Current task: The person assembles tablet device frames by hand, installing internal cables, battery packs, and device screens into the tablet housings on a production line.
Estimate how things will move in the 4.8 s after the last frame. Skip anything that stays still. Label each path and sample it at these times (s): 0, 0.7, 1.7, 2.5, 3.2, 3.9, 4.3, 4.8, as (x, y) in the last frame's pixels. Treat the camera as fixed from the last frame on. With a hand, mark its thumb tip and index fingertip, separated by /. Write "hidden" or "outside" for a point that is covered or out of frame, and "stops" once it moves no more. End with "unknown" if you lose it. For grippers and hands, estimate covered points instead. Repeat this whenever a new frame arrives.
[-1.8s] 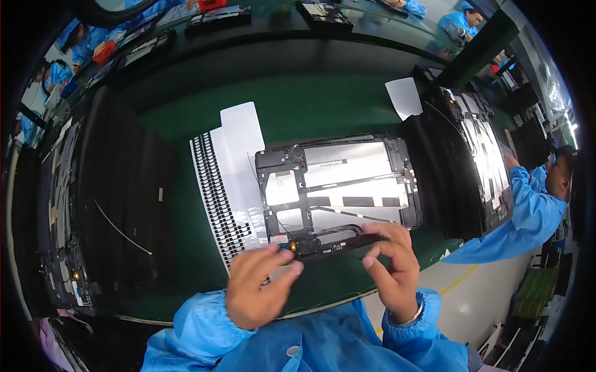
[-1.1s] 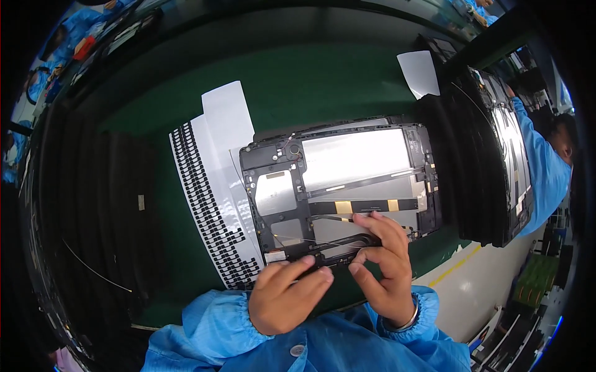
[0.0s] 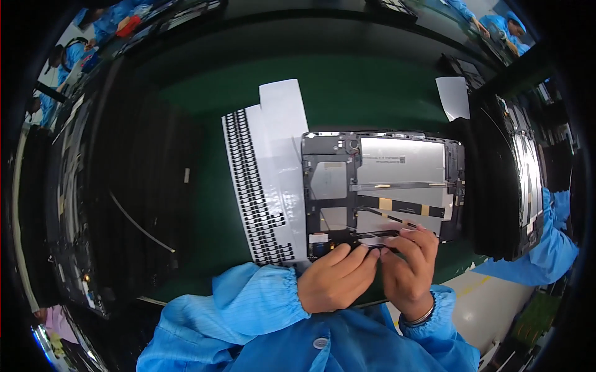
tablet frame with silver plate and flex cables: (382, 193) (380, 195) (374, 193) (380, 191) (384, 191) (384, 192) (405, 189) (82, 193)
left hand: (357, 280)/(370, 263) (277, 257)/(281, 244) (386, 274)/(395, 262) (400, 269)/(411, 256) (405, 269)/(414, 260) (293, 240)/(267, 207) (344, 291)/(272, 222) (107, 306)/(79, 298)
right hand: (388, 259)/(388, 254) (292, 271)/(297, 273) (429, 258)/(431, 253) (431, 259)/(437, 250) (425, 258)/(430, 250) (444, 232)/(451, 209) (488, 221)/(493, 188) (101, 59)/(116, 48)

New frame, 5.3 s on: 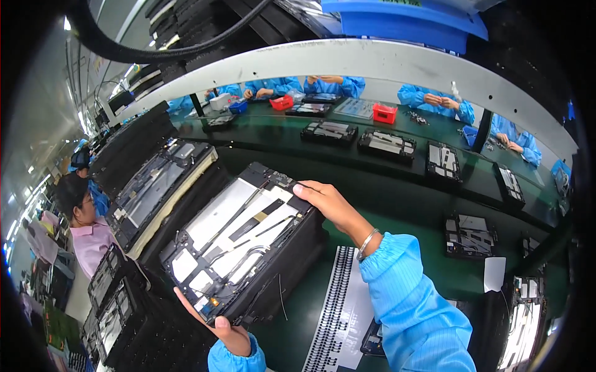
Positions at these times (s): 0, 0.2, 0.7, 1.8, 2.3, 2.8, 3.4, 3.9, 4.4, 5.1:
tablet frame with silver plate and flex cables: (237, 240) (245, 241) (277, 244) (286, 139) (273, 129) (273, 129) (273, 129) (273, 129) hidden hidden
tablet frame with silver plate and flex cables: (468, 235) (468, 235) (468, 235) (468, 235) (428, 232) (423, 277) (411, 326) (411, 326) (406, 324) (401, 326)
stack of tablet frames on black foam pads: (265, 270) (267, 270) (286, 276) (297, 172) (284, 164) stops
left hand: (217, 318)/(181, 288) (215, 347)/(193, 317) (292, 316)/(278, 301) (250, 164)/(239, 163) (401, 233)/(387, 212) (379, 315)/(375, 270) (325, 349)/(333, 323) (325, 354)/(334, 328) (356, 368)/(369, 364) (368, 364)/(380, 361)
right hand: (295, 186)/(291, 190) (324, 211)/(314, 197) (350, 262)/(344, 239) (430, 217)/(439, 209) (457, 236)/(465, 240) (475, 293)/(484, 282) outside (332, 357)/(335, 357) outside/(403, 371) (397, 368)/(402, 364)

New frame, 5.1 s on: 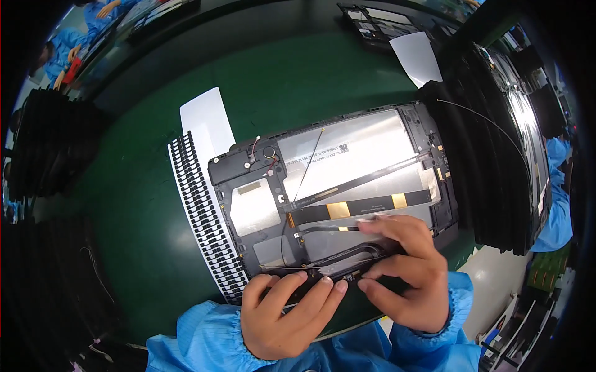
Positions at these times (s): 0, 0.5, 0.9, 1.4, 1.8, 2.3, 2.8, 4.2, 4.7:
tablet frame with silver plate and flex cables: (331, 197) (331, 195) (346, 195) (346, 195) (330, 204) (323, 199) (339, 202) (334, 196) (148, 228)
left hand: (320, 303)/(337, 287) (321, 301)/(338, 286) (257, 313)/(258, 298) (270, 308)/(272, 293) (372, 310)/(393, 290) (369, 296)/(384, 280) (418, 278)/(424, 258) (253, 280)/(208, 231) (150, 289)/(146, 283)
right hand: (373, 283)/(378, 276) (367, 286)/(366, 279) (304, 329)/(307, 322) (292, 330)/(295, 326) (438, 262)/(441, 256) (422, 259)/(426, 254) (441, 268)/(445, 252) (453, 219)/(462, 185) (298, 177)/(291, 137)

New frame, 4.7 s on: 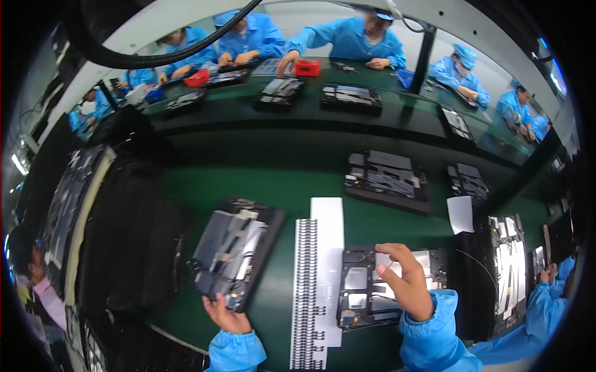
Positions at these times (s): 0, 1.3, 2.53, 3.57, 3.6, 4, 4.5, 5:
tablet frame with silver plate and flex cables: (385, 177) (393, 287) (392, 286) stops
left hand: (218, 294)/(207, 288) (359, 337)/(333, 291) (306, 339)/(312, 322) (355, 352)/(361, 337) (353, 350)/(360, 333) (345, 348)/(363, 335) (366, 347)/(377, 338) (368, 346)/(379, 338)
right hand: (379, 268)/(381, 249) (437, 301)/(450, 287) (316, 348)/(321, 345) (397, 344)/(402, 339) (402, 339)/(407, 332) (399, 334)/(401, 331) (398, 334)/(402, 330) (396, 337)/(399, 326)

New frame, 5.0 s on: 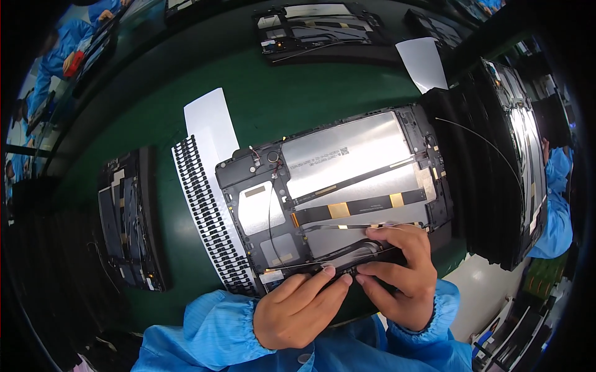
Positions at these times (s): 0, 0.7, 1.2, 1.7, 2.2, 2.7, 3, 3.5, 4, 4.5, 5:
tablet frame with silver plate and flex cables: (331, 195) (332, 199) (340, 194) (340, 194) (340, 194) (348, 189) (358, 185) (346, 189) (349, 186) (347, 185) (339, 191)
left hand: (327, 301)/(341, 287) (330, 306)/(346, 289) (266, 300)/(265, 286) (262, 298)/(261, 284) (361, 306)/(380, 293) (380, 286)/(392, 266) (396, 283)/(412, 261) (388, 290)/(402, 269) (396, 281)/(409, 262) (390, 273)/(398, 260) (391, 278)/(399, 262)
right hand: (366, 280)/(365, 268) (366, 282)/(363, 269) (285, 307)/(286, 304) (274, 310)/(281, 313) (444, 254)/(447, 249) (428, 246)/(431, 243) (435, 241)/(438, 237) (426, 250)/(429, 246) (427, 245)/(430, 241) (427, 242)/(431, 230) (424, 244)/(427, 236)

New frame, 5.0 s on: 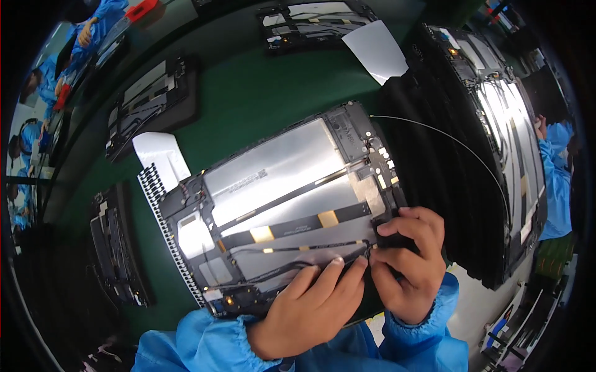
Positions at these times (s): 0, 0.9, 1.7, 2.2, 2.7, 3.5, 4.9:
tablet frame with silver plate and flex cables: (282, 209) (283, 210) (272, 213) (267, 213) (271, 212) (274, 211) (277, 201)
left hand: (345, 299)/(356, 281) (270, 311)/(271, 294) (268, 315)/(271, 298) (268, 318)/(277, 302) (275, 316)/(286, 303) (274, 312)/(286, 299) (230, 289)/(176, 256)
right hand: (383, 261)/(383, 254) (310, 295)/(307, 290) (312, 305)/(312, 300) (308, 303)/(309, 298) (321, 307)/(319, 299) (308, 301)/(305, 290) (359, 272)/(368, 240)

